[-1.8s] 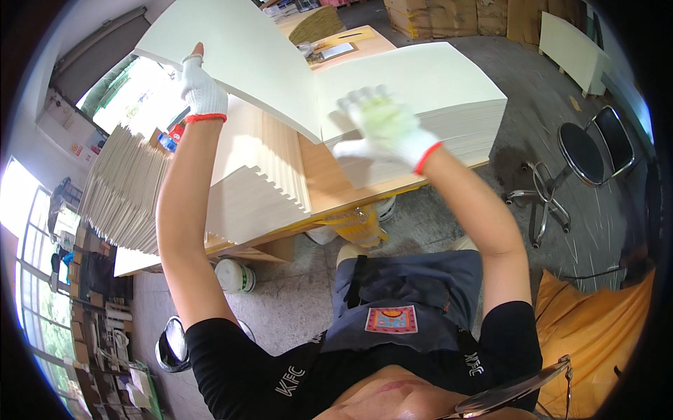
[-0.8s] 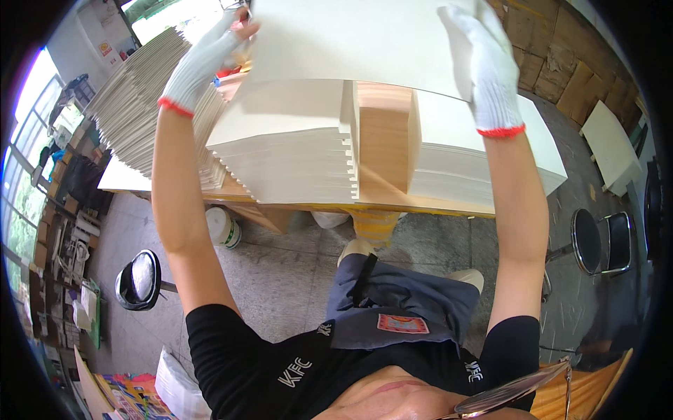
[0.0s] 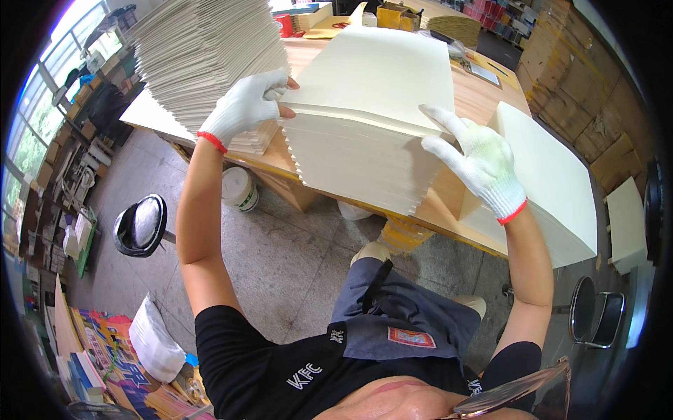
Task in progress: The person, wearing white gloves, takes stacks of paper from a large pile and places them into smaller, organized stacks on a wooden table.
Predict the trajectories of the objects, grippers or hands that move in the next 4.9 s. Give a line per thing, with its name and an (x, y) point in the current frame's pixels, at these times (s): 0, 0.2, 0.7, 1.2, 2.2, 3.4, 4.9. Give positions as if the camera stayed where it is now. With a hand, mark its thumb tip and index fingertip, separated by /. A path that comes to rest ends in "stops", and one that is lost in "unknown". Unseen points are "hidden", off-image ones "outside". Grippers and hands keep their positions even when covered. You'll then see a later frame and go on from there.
batch of white paper sheets: (379, 73) (380, 74) (380, 76) (378, 73) (397, 69) stops
batch of white paper sheets: hidden hidden hidden hidden (555, 176) (543, 167) (544, 168)
left hand: (286, 117)/(290, 89) (287, 116)/(288, 94) (286, 118)/(285, 94) (288, 114)/(287, 92) (517, 199)/(537, 187) (576, 229)/(581, 215) (581, 223)/(583, 216)
right hand: (428, 143)/(430, 111) (430, 145)/(431, 114) (429, 146)/(427, 119) (428, 148)/(430, 115) (566, 203)/(579, 193) (603, 230)/(589, 233) (602, 227)/(588, 236)

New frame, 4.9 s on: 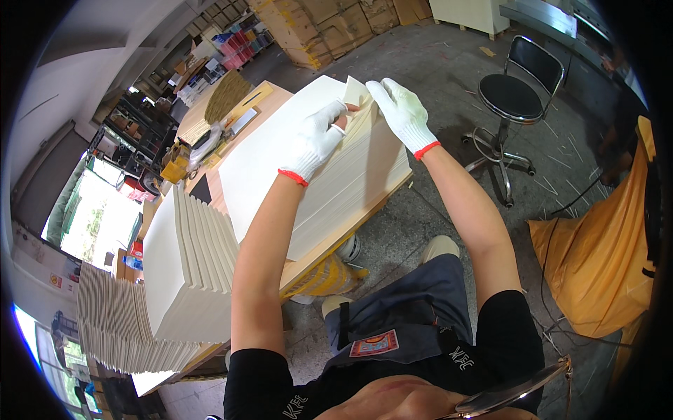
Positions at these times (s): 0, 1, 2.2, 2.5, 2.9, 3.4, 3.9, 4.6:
right hand: (370, 83)/(384, 102) (366, 85)/(381, 102) (368, 86)/(381, 102) (369, 87)/(380, 101) (368, 87)/(381, 100) (371, 101)/(381, 97) (373, 85)/(383, 102) (369, 88)/(381, 98)

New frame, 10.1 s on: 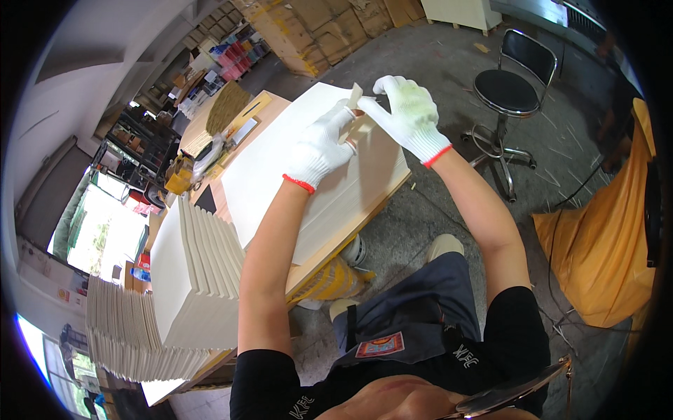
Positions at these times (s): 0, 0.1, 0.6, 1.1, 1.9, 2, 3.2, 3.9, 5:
batch of white paper sheets: (281, 156) (281, 157) (274, 161) (173, 179) (199, 152) (192, 160) (172, 269) stops
left hand: (347, 137)/(356, 106) (347, 134)/(350, 94) (328, 136)/(323, 121) (132, 181)/(130, 179) (90, 192)/(88, 170) (84, 198)/(80, 175) (175, 332)/(163, 317) (173, 334)/(162, 340) (169, 341)/(158, 329)
right hand: (363, 101)/(380, 99) (362, 131)/(366, 113) (357, 167)/(343, 132) (321, 187)/(315, 136) (180, 211)/(158, 172) (170, 198)/(151, 158) (200, 285)/(191, 258) (197, 290)/(189, 273) (209, 298)/(188, 281)

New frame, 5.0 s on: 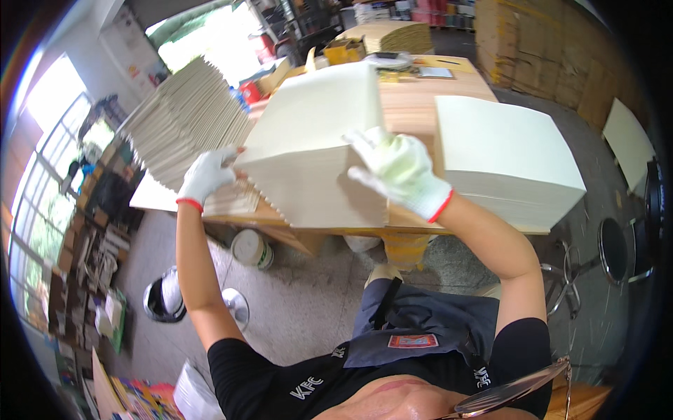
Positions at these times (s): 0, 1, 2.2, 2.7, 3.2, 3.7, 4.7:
batch of white paper sheets: (316, 113) (330, 100) stops
left hand: (241, 170)/(240, 151) (548, 163)/(557, 161) (555, 178)/(560, 162) (559, 165)/(567, 159) (557, 176)/(559, 164) (557, 178)/(558, 165) (558, 171)/(560, 164)
right hand: (358, 172)/(355, 139) (574, 161)/(577, 172) (582, 165)/(576, 178) stops

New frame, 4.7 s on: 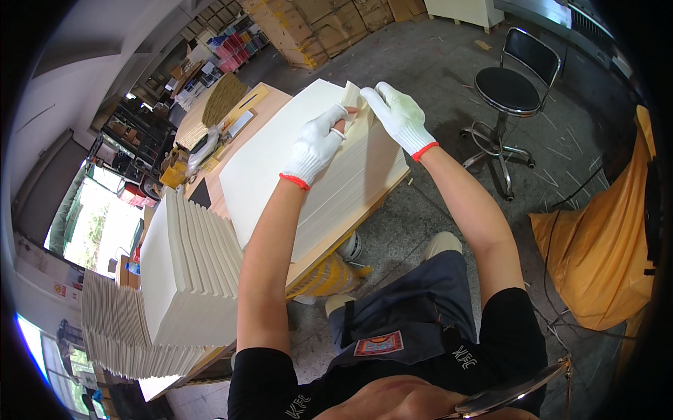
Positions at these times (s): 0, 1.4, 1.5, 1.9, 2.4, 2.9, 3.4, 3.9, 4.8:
right hand: (365, 91)/(380, 105) (365, 92)/(378, 104) (365, 93)/(378, 104) (364, 93)/(377, 105) (366, 93)/(377, 104) (370, 107)/(385, 102) (369, 90)/(377, 102) stops

